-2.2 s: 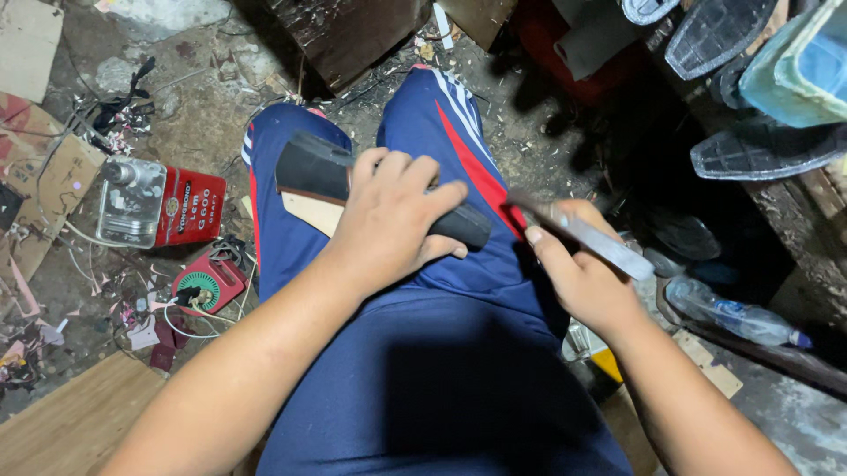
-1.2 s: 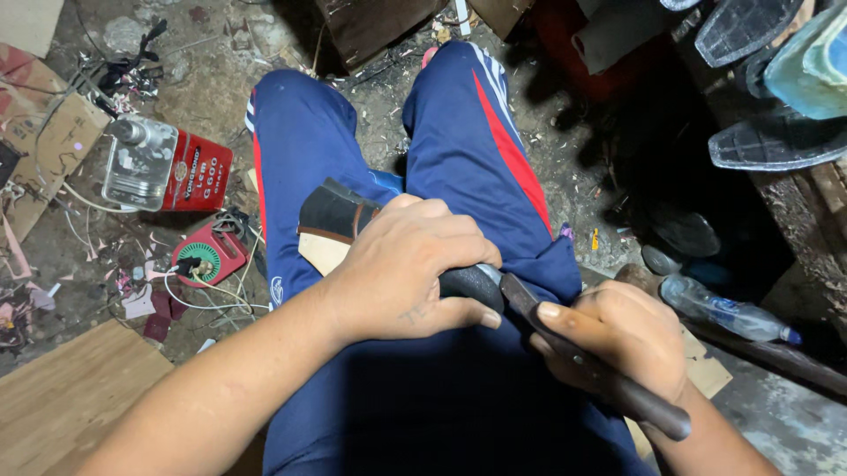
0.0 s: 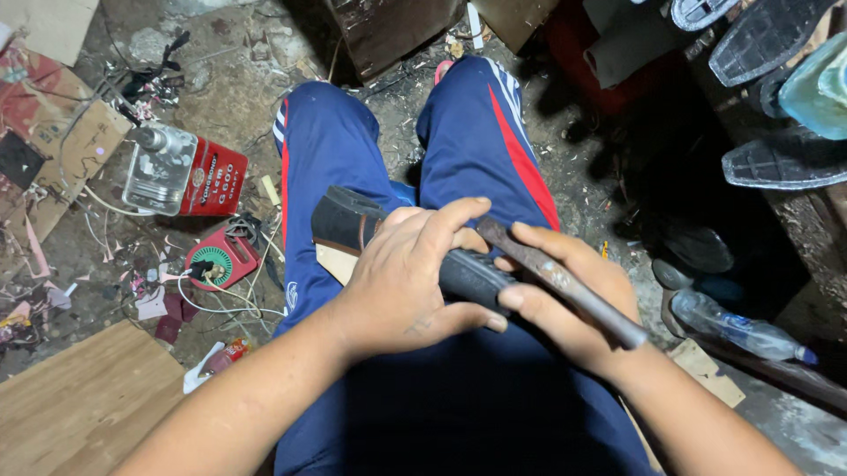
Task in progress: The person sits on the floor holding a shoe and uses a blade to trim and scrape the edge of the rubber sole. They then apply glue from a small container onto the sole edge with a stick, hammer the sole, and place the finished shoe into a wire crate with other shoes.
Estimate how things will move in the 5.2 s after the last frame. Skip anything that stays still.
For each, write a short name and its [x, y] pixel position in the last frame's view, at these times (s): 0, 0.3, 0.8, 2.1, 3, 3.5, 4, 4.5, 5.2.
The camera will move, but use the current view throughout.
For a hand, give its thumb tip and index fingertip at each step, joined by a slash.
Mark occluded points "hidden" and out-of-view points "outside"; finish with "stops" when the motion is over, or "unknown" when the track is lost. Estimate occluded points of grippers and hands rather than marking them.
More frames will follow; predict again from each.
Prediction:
black shoe with brown strap on a wooden last: [410, 254] [418, 255] [405, 240] [391, 228] [389, 217] [394, 220] [402, 222] [406, 226] [396, 219]
cobbler's hammer with wooden handle: [562, 284] [570, 269] [504, 231] [455, 187] [453, 214] [474, 221] [490, 217] [568, 194] [552, 222]
left hand: [492, 320]/[475, 198] [363, 177]/[313, 133] [358, 194]/[340, 176] [366, 175]/[341, 165] [371, 157]/[347, 151] [368, 159]/[344, 154] [373, 159]/[352, 154] [366, 163]/[345, 147] [364, 153]/[348, 145]
right hand: [518, 297]/[527, 231] [524, 285]/[527, 233] [464, 244]/[470, 193] [428, 219]/[425, 208] [421, 215]/[420, 194] [438, 229]/[435, 203] [456, 230]/[457, 212] [554, 224]/[562, 198] [504, 253]/[525, 250]

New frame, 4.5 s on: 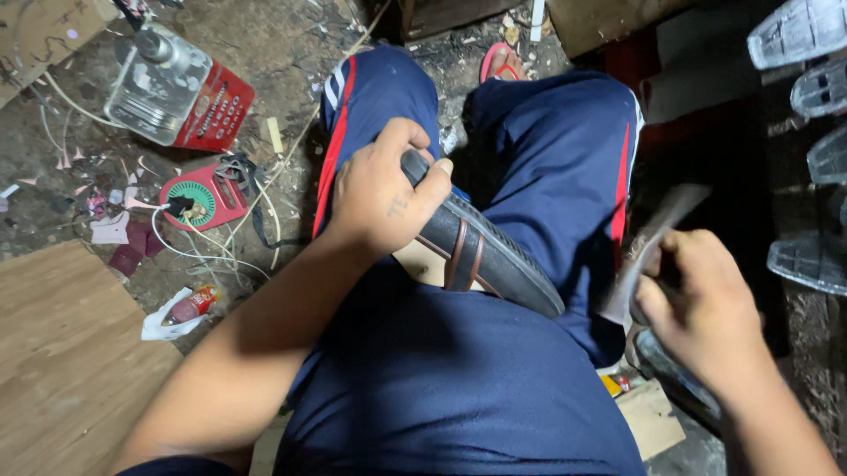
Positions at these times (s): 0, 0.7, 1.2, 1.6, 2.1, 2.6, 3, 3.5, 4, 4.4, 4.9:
black shoe with brown strap on a wooden last: [470, 249] [461, 238] [447, 228] [439, 226] [442, 223] [476, 246] [511, 263] [530, 270] [523, 258] [498, 249] [474, 246]
cobbler's hammer with wooden handle: [651, 258] [616, 277] [576, 223] [540, 186] [495, 138] [573, 188] [609, 217] [623, 234] [644, 229] [626, 225] [595, 196]
left hand: [445, 168]/[422, 141] [444, 156]/[426, 140] [427, 140]/[421, 143] [421, 140]/[415, 142] [421, 140]/[417, 140] [484, 168]/[456, 152] [531, 185]/[496, 162] [557, 185]/[532, 171] [543, 182]/[521, 162] [499, 160]/[489, 153] [477, 181]/[434, 146]
right hand: [627, 284]/[643, 260] [556, 295]/[575, 295] [515, 250]/[535, 253] [482, 215]/[495, 218] [456, 198]/[476, 179] [513, 217]/[537, 191] [554, 236]/[568, 212] [549, 245]/[582, 222] [596, 200]/[645, 188] [573, 241]/[585, 226] [562, 214]/[560, 199]

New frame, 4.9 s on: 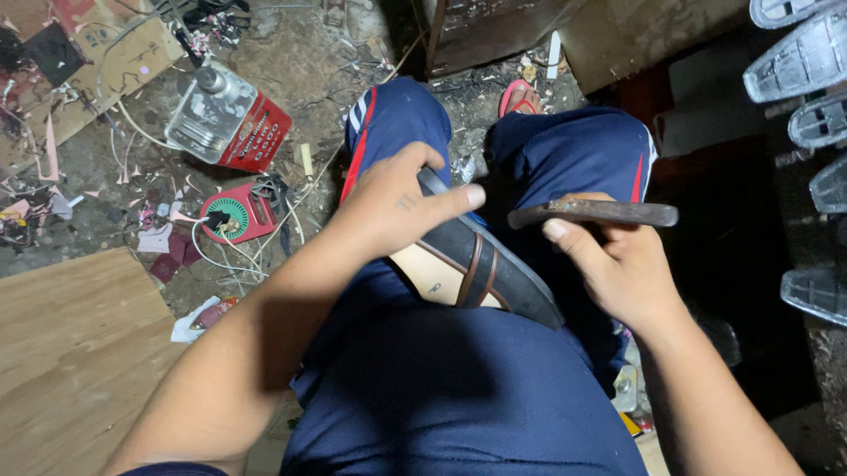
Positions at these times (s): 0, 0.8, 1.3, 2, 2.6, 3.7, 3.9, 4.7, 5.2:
black shoe with brown strap on a wooden last: [470, 259] [521, 149] [523, 156] [527, 156] [522, 147] [521, 153] [511, 152] [478, 196] [457, 183]
cobbler's hammer with wooden handle: [585, 217] [843, 239] [773, 313] [712, 210] [658, 224] [532, 219] [610, 271] [599, 314] [597, 307]
left hand: [472, 199]/[437, 167] [462, 150]/[458, 122] [460, 150]/[459, 126] [471, 157]/[465, 122] [459, 134]/[458, 112] [461, 197]/[458, 125] [460, 178]/[452, 123] [469, 219]/[450, 138] [486, 245]/[467, 117]
right hand: [554, 233]/[553, 219] [747, 352]/[769, 237] [611, 269]/[605, 229] [644, 254]/[663, 253] [610, 240]/[653, 216] [510, 252]/[530, 234] [589, 308]/[603, 289] [578, 334]/[594, 327] [577, 331]/[591, 322]

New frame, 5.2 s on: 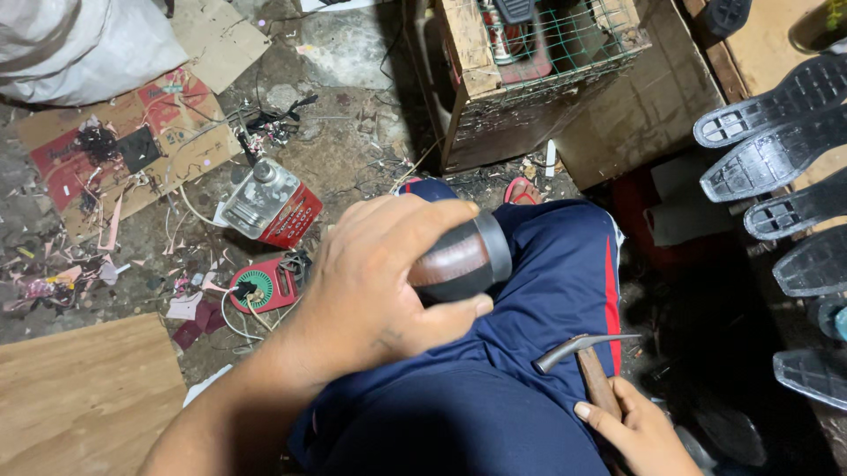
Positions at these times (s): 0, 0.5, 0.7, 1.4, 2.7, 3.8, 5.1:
black shoe with brown strap on a wooden last: [457, 258] [452, 310] [453, 309] [524, 322] [504, 241] [496, 282] [472, 283]
cobbler's hammer with wooden handle: [598, 386] [598, 394] [598, 392] [651, 420] stops
blue-green plastic glue container: outside outside outside outside outside outside [701, 288]
left hand: [479, 306]/[463, 213] [434, 203]/[441, 198] [443, 204]/[451, 196] [578, 239]/[555, 202] [447, 171]/[450, 144] [457, 262]/[440, 232] [667, 351]/[653, 228]
right hand: [580, 410]/[594, 402] [575, 419]/[612, 416] [576, 419]/[615, 416] [584, 305]/[575, 292] [561, 349]/[592, 272] outside [830, 462]/outside

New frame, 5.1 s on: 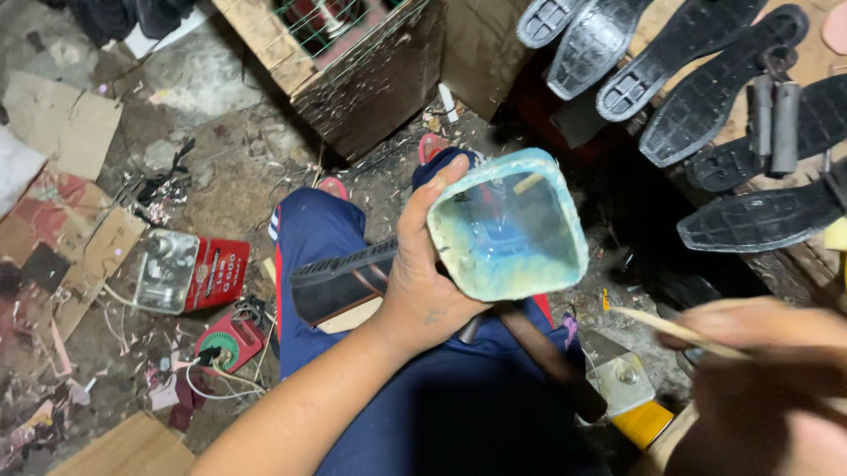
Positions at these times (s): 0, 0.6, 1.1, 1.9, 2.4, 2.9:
blue-green plastic glue container: [508, 227] [473, 246] [459, 245] [432, 254] [439, 255] [439, 258]
thin wooden glue stick: [721, 348] [631, 316] [526, 335] [501, 287] [496, 264] [494, 268]
left hand: [523, 292]/[440, 186] [497, 285]/[461, 236] [509, 314]/[431, 200] [501, 303]/[410, 220] [494, 301]/[423, 218] [497, 302]/[423, 220]
right hand: [676, 349]/[701, 320] [621, 287]/[623, 282] [541, 300]/[558, 273] [494, 281]/[498, 258] stops

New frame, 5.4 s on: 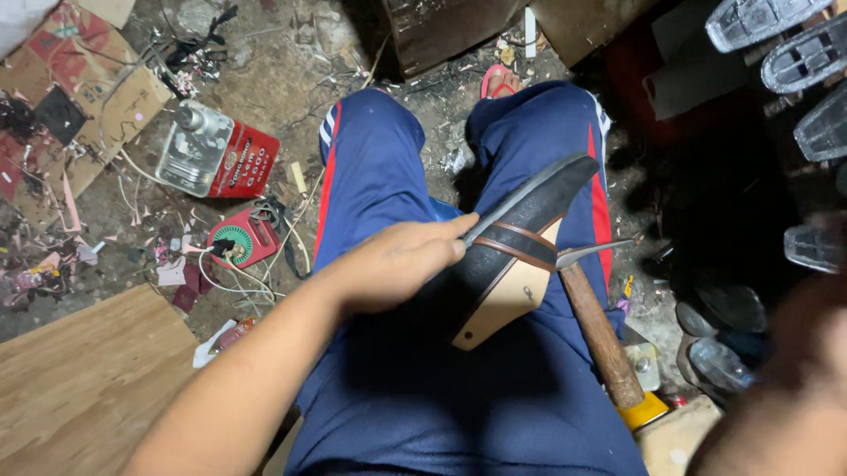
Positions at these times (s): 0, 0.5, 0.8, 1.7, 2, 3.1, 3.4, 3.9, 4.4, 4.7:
black shoe with brown strap on a wooden last: [503, 251] [521, 259] [516, 264] [514, 267] [516, 265] [514, 261] [513, 261] [515, 266] [552, 265] [562, 261]
thin wooden glue stick: hidden [677, 311] [673, 307] [648, 369] [667, 357] [649, 359] [667, 334] [697, 303] hidden hidden
left hand: [454, 247]/[470, 221] [481, 261]/[503, 231] [480, 266]/[499, 232] [485, 264]/[496, 231] [485, 264]/[495, 234] [482, 264]/[494, 229] [480, 261]/[493, 228] [476, 261]/[499, 229] stops
right hand: outside [590, 295]/[616, 285] [577, 296]/[603, 287] [550, 304]/[555, 298] [560, 303]/[569, 299] [550, 307]/[553, 299] [555, 296]/[547, 289] [644, 299]/[666, 280] outside outside

